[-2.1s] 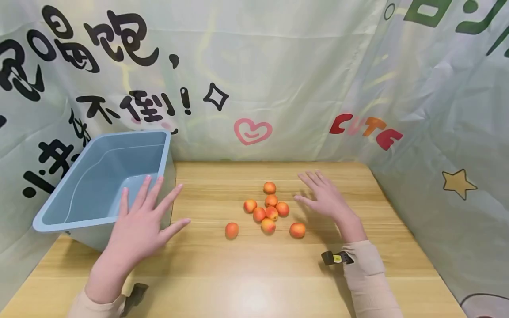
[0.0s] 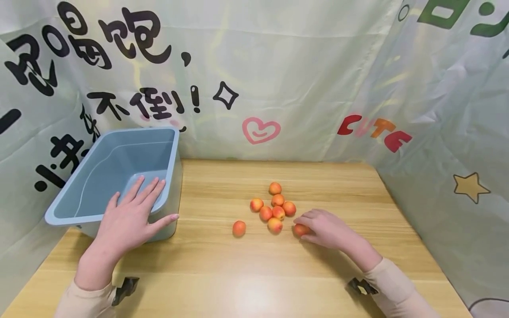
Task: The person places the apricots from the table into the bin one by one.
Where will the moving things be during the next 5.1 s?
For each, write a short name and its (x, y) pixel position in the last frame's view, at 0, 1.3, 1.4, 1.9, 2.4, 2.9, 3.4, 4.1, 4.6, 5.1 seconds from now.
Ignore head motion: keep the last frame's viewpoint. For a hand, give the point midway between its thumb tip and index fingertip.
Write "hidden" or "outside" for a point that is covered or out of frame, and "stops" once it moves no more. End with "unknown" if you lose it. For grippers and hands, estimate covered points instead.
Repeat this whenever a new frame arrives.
blue plastic bin: (122, 182) (133, 180) stops
orange apricot: (301, 231) (265, 190) (259, 186) (235, 172) (205, 161) (183, 158) (170, 158) hidden hidden hidden
right hand: (303, 231) (264, 193) (260, 190) (234, 174) (204, 163) (180, 159) (168, 158) (169, 158) (181, 163) (191, 173)

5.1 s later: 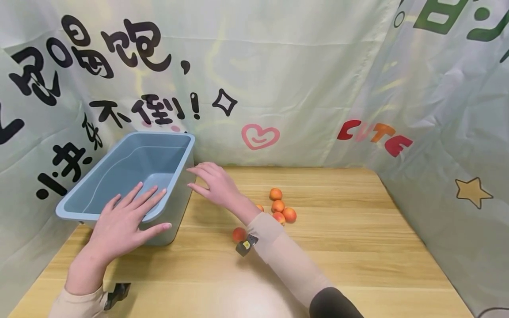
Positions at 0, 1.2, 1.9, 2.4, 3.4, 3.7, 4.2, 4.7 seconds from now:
orange apricot: (239, 235) (239, 235) (239, 235) (238, 236) (225, 225) (220, 213) (213, 192) (202, 174)
right hand: (190, 179) (217, 211) (231, 233) (238, 238) (224, 226) (219, 216) (210, 195) (198, 177)

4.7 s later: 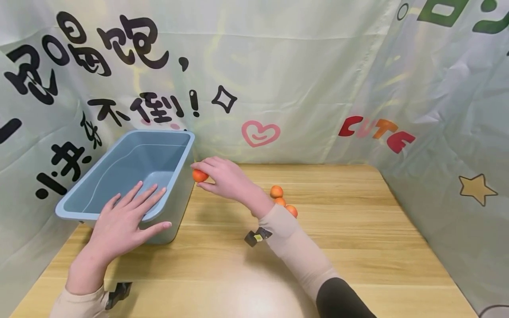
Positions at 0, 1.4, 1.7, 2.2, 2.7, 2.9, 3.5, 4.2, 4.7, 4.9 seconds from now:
orange apricot: (200, 175) (169, 165) (168, 164) (159, 180) (159, 180) (159, 180) hidden hidden hidden hidden
right hand: (198, 176) (166, 165) (167, 165) (169, 165) (182, 169) (190, 171) (214, 180) (238, 193) (249, 200) (251, 205)

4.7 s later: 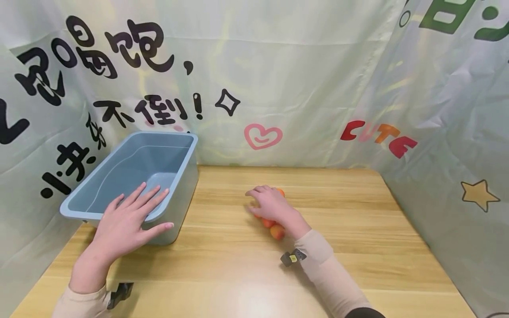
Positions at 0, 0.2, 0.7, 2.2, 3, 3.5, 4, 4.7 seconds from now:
red-yellow apricot: hidden (257, 210) (257, 210) (233, 196) (207, 176) (189, 167) (177, 166) hidden
right hand: (250, 203) (253, 207) (257, 212) (232, 197) (204, 175) (186, 167) (174, 166) (176, 167)

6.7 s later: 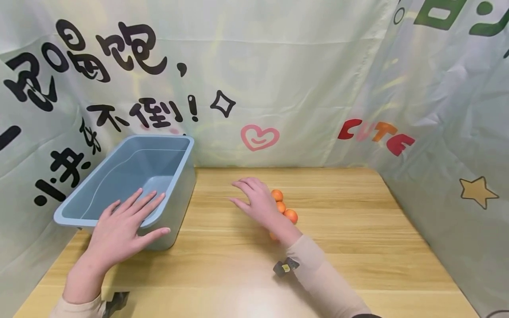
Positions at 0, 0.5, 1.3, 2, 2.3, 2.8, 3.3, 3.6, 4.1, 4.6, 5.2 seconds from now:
yellow-red apricot: (274, 235) (274, 235) (274, 235) (275, 235) (275, 235) (273, 235) (265, 236) (259, 234) (249, 230) (233, 226) (210, 216)
reddish apricot: (267, 222) (267, 222) (267, 222) (267, 222) (267, 222) (267, 222) (262, 221) (259, 221) hidden hidden (253, 234)
right hand: (235, 192) (251, 200) (272, 227) (278, 236) (277, 235) (273, 235) (265, 236) (260, 235) (250, 231) (236, 227) (212, 219)

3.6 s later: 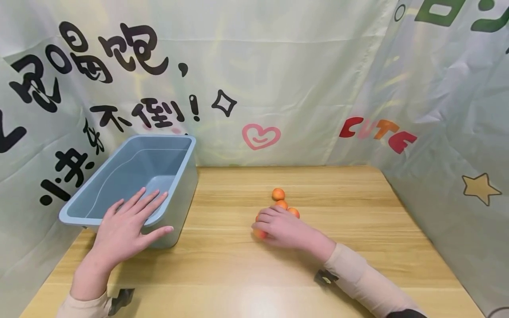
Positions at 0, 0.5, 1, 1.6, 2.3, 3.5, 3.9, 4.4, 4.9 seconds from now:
yellow-red apricot: (261, 232) (251, 228) (235, 224) (212, 214) (192, 191) (171, 168) (167, 169) (162, 182) (162, 182)
reddish apricot: (260, 219) hidden hidden (255, 232) hidden hidden hidden hidden hidden
right hand: (262, 234) (251, 230) (238, 226) (213, 218) (192, 194) (170, 170) (166, 171) (170, 170) (181, 176)

